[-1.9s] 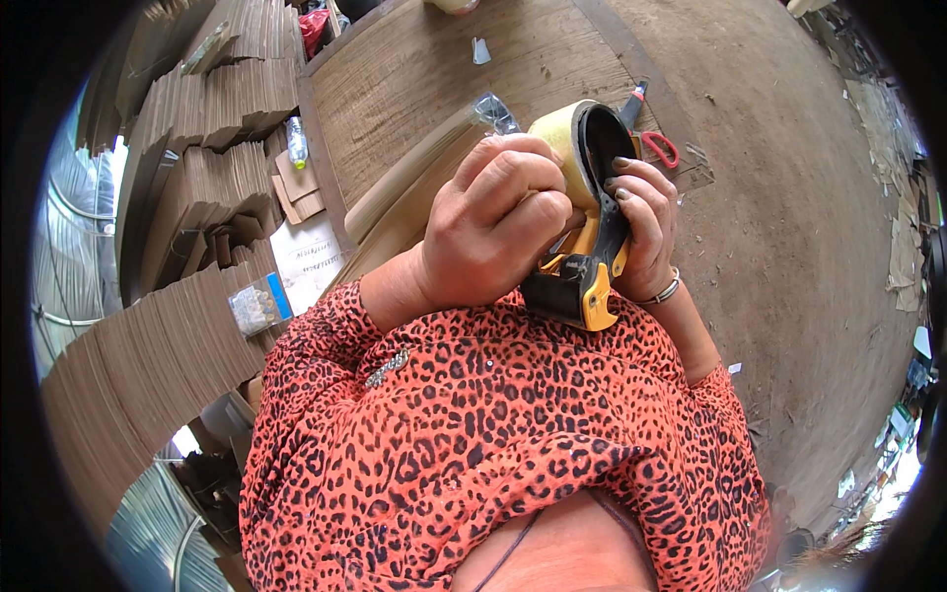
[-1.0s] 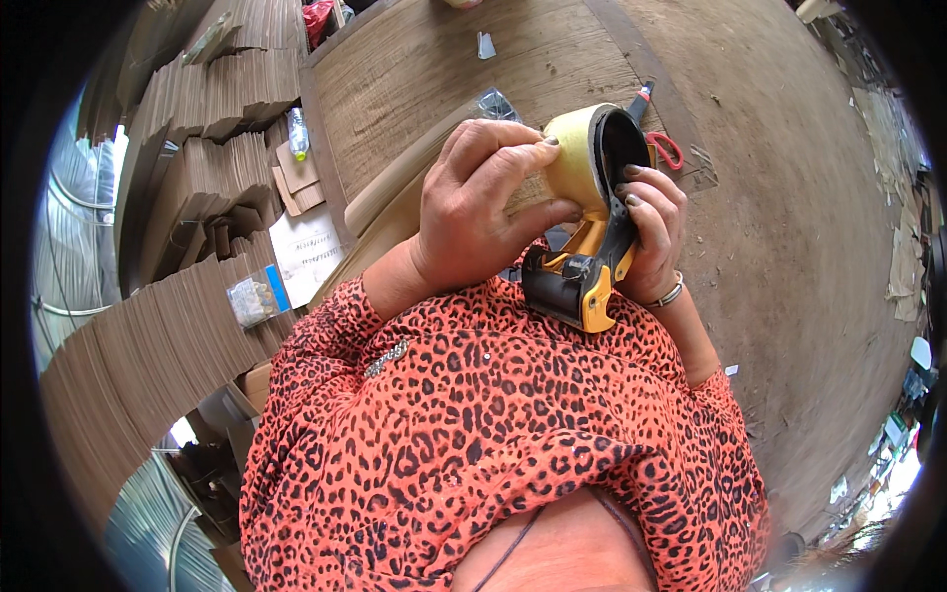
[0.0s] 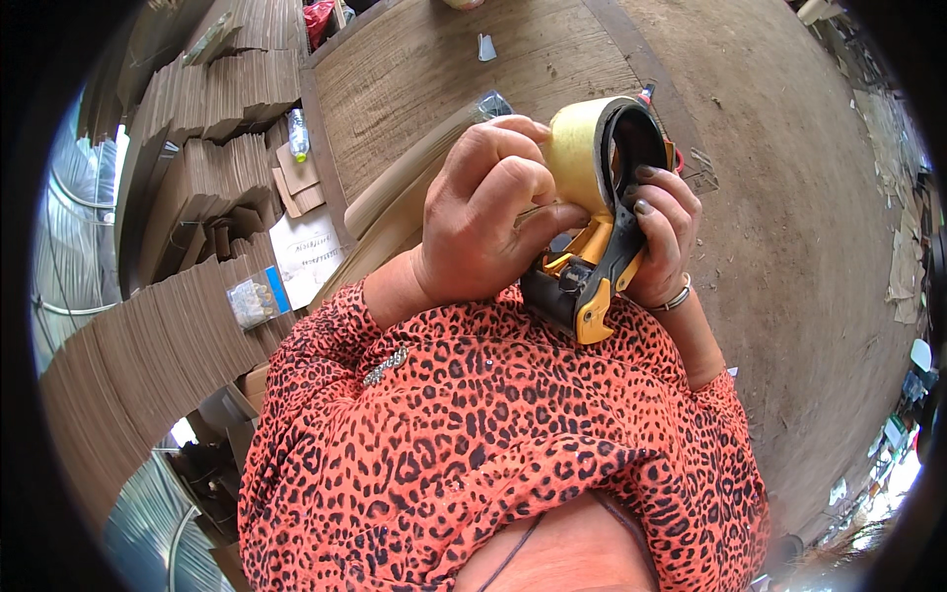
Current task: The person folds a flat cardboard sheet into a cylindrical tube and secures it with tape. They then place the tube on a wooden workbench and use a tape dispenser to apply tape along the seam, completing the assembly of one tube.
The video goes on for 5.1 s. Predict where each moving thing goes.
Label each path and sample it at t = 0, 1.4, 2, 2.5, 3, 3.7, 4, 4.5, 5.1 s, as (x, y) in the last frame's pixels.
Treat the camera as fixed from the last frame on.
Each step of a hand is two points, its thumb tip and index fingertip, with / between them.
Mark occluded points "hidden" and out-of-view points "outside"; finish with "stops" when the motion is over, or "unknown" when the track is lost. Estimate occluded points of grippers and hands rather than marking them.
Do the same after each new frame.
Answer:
yellow and black tape dispenser with tape roll: (607, 225) (594, 221) (604, 224) (598, 232) (602, 233) (567, 206) (560, 207) (545, 198) (537, 185)
left hand: (578, 213)/(542, 196) (571, 215)/(524, 197) (535, 167)/(538, 154) (530, 168)/(528, 171) (542, 174)/(538, 175) (513, 138)/(510, 142) (501, 132)/(500, 137) (485, 106)/(490, 114) (472, 99)/(473, 106)
right hand: (611, 212)/(636, 208) (603, 210)/(630, 203) (610, 208)/(633, 204) (608, 216)/(624, 208) (612, 213)/(630, 207) (594, 211)/(592, 190) (588, 213)/(586, 194) (580, 209)/(574, 186) (574, 190)/(569, 168)

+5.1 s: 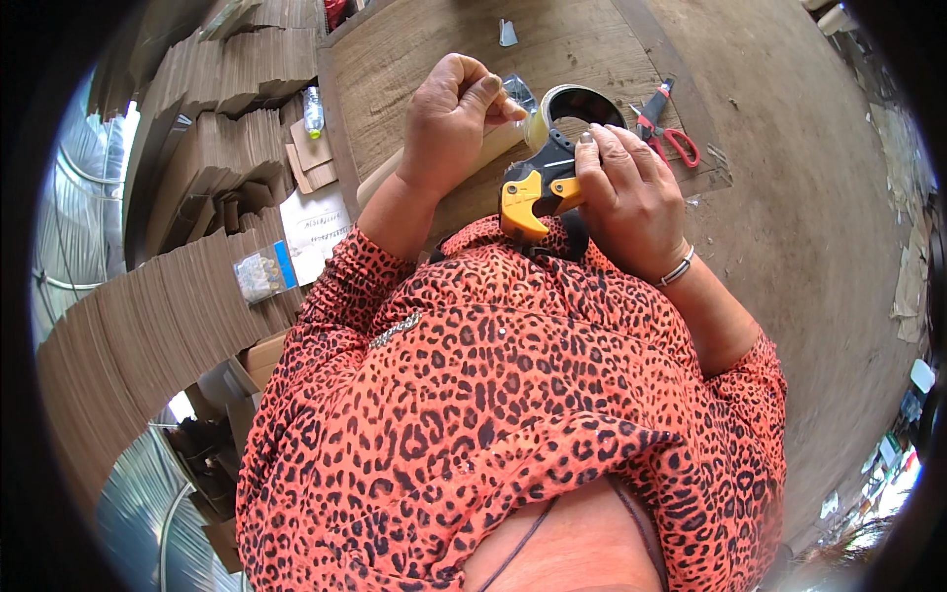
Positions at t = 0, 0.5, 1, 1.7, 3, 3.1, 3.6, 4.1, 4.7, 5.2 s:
yellow and black tape dispenser with tape roll: (553, 163) (546, 163) (543, 166) (540, 175) (559, 177) (558, 177) (546, 173) (552, 173) (562, 177) (581, 194)
left hand: (494, 78)/(495, 84) (467, 71)/(470, 77) (460, 70)/(462, 76) (450, 38)/(453, 44) (493, 112)/(483, 76) (493, 114)/(485, 93) (507, 96)/(496, 88) (536, 119)/(524, 106) (506, 106)/(498, 95) (499, 97)/(491, 86)
right hand: (589, 170)/(585, 148) (581, 176)/(577, 149) (579, 177)/(577, 147) (565, 179)/(562, 151) (586, 185)/(584, 151) (587, 187)/(581, 153) (577, 190)/(564, 157) (581, 186)/(572, 152) (589, 198)/(588, 151) (596, 219)/(608, 167)

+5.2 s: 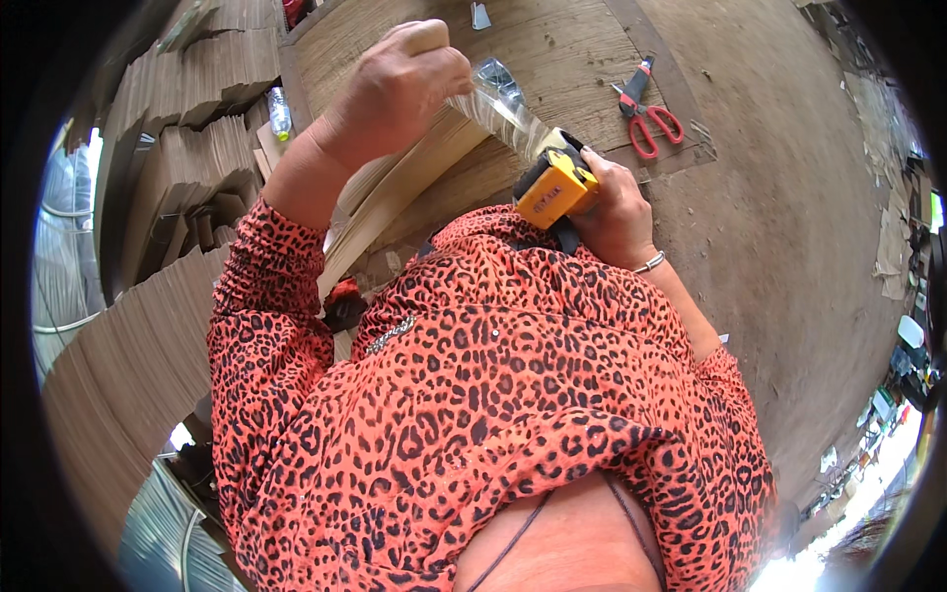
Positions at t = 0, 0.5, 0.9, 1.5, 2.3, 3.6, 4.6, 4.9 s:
yellow and black tape dispenser with tape roll: (558, 179) (552, 173) (532, 196) (541, 212) (517, 186) (491, 131) (522, 157) (585, 255)
rolled cardboard tube with taped end: (414, 170) (414, 170) (414, 170) (414, 170) (427, 88) (382, 36) outside (477, 83)
left hand: (469, 87)/(461, 76) (466, 62)/(463, 63) (470, 115)/(469, 118) (460, 161)/(454, 138) (494, 176)/(467, 119) (482, 146)/(459, 80) (461, 119)/(468, 79) (520, 191)/(533, 156)
right hand: (574, 203)/(585, 151) (567, 200)/(578, 150) (546, 223)/(558, 181) (559, 240)/(567, 202) (531, 225)/(538, 158) (503, 171)/(502, 115) (540, 197)/(532, 146) (590, 300)/(598, 238)

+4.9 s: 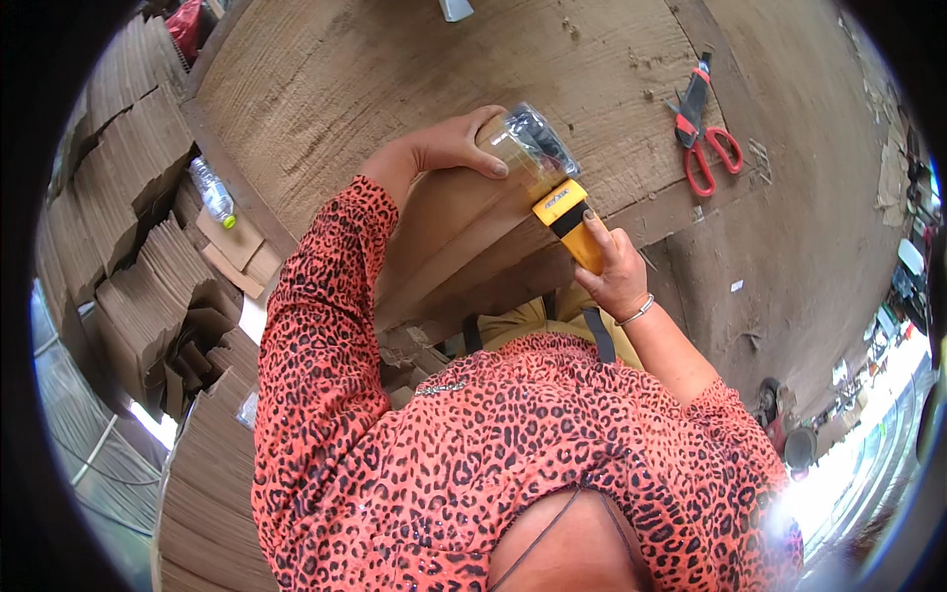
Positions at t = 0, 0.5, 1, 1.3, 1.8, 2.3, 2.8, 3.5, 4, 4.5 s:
yellow and black tape dispenser with tape roll: (574, 226) (495, 156) (540, 192) (519, 148) (476, 124) (494, 123) (555, 192) (511, 162) (534, 172) (473, 102)
rolled cardboard tube with taped end: (444, 216) (379, 193) (411, 205) (397, 187) (353, 160) (371, 163) (441, 194) (380, 180) (411, 183) (335, 151)
left hand: (497, 171)/(502, 111) (463, 143)/(430, 74) (448, 135)/(414, 60) (429, 113)/(416, 45) (431, 107)/(391, 29) (407, 89)/(393, 13) (476, 138)/(489, 85) (467, 129)/(450, 58) (452, 118)/(441, 40) (438, 92)/(420, 11)
right hand: (582, 266)/(587, 214) (509, 203)/(502, 141) (557, 235)/(551, 182) (533, 189)/(524, 140) (494, 167)/(483, 110) (510, 162)/(500, 112) (569, 234)/(567, 183) (525, 210)/(522, 152) (543, 213)/(543, 164) (483, 148)/(483, 86)

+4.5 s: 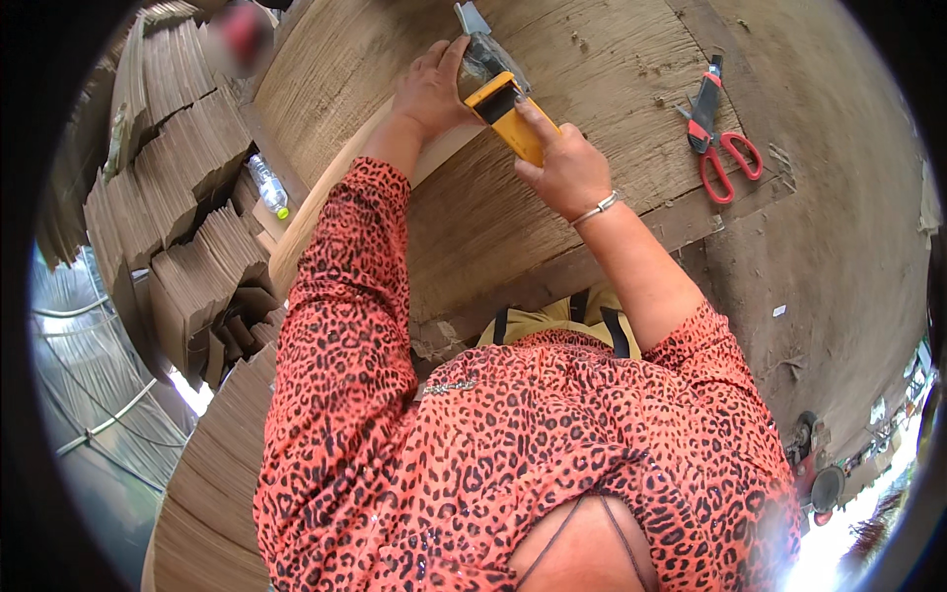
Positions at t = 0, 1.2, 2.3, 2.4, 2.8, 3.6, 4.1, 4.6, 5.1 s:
yellow and black tape dispenser with tape roll: (511, 118) (531, 113) (504, 182) (524, 174) (576, 131) (584, 219) (535, 222) (613, 235) (533, 156)
rolled cardboard tube with taped end: (377, 148) (432, 124) (404, 188) (406, 185) (401, 172) (414, 149) (440, 147) (429, 202) (434, 223)
left hand: (482, 112)/(463, 36) (479, 71)/(485, 19) (506, 200)/(459, 133) (502, 199)/(456, 133) (501, 188)/(478, 125) (479, 124)/(473, 67) (511, 120)/(501, 62) (545, 201)/(506, 140) (535, 234)/(487, 186)
right hand: (520, 163)/(519, 104) (548, 138)/(544, 101) (548, 179)/(509, 166) (566, 175)/(526, 161) (615, 138)/(575, 108) (589, 237)/(594, 187) (551, 233)/(533, 194) (647, 242)/(606, 208) (562, 142)/(517, 142)

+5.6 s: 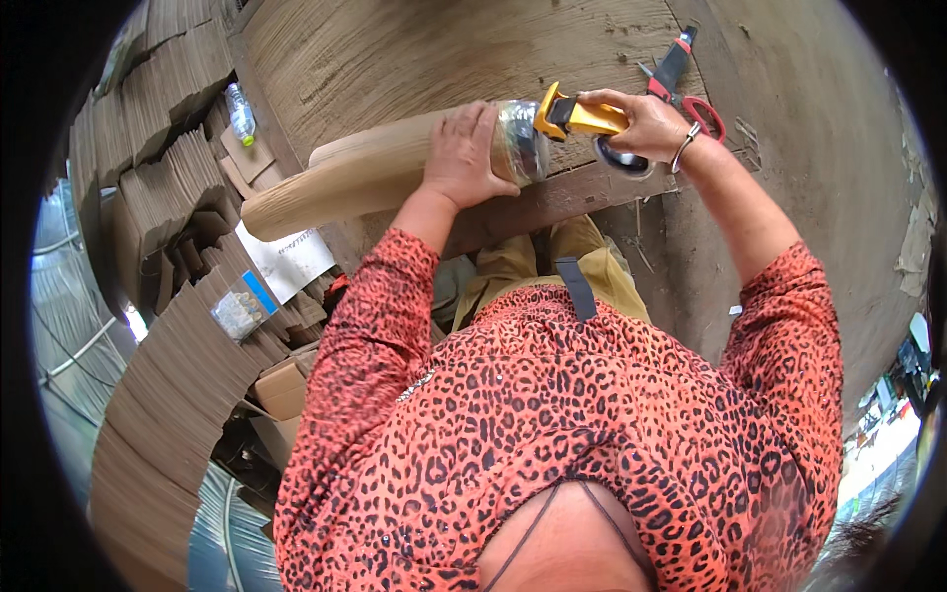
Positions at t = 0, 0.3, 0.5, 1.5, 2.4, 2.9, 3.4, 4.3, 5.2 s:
yellow and black tape dispenser with tape roll: (593, 123) (568, 116) (577, 171) (486, 235) (639, 137) (614, 151) stops
rolled cardboard tube with taped end: (389, 163) (372, 147) (358, 142) (389, 104) (417, 118) (411, 79) (548, 30) (542, 46) (577, 57)
left hand: (512, 187)/(496, 105) (508, 151)/(500, 73) (498, 143)/(494, 70) (557, 83)/(553, 19) (349, 187)/(342, 181) (359, 140)/(354, 130) (486, 163)/(452, 131) (421, 180)/(388, 95) (458, 100)/(474, 67)
right hand: (613, 137)/(584, 101) (570, 130)/(563, 92) (576, 184)/(576, 147) (497, 251)/(480, 211) (635, 142)/(654, 130) (579, 63)/(592, 50) (617, 24)/(579, 13) (555, 38)/(542, 2) (632, 81)/(594, 36)

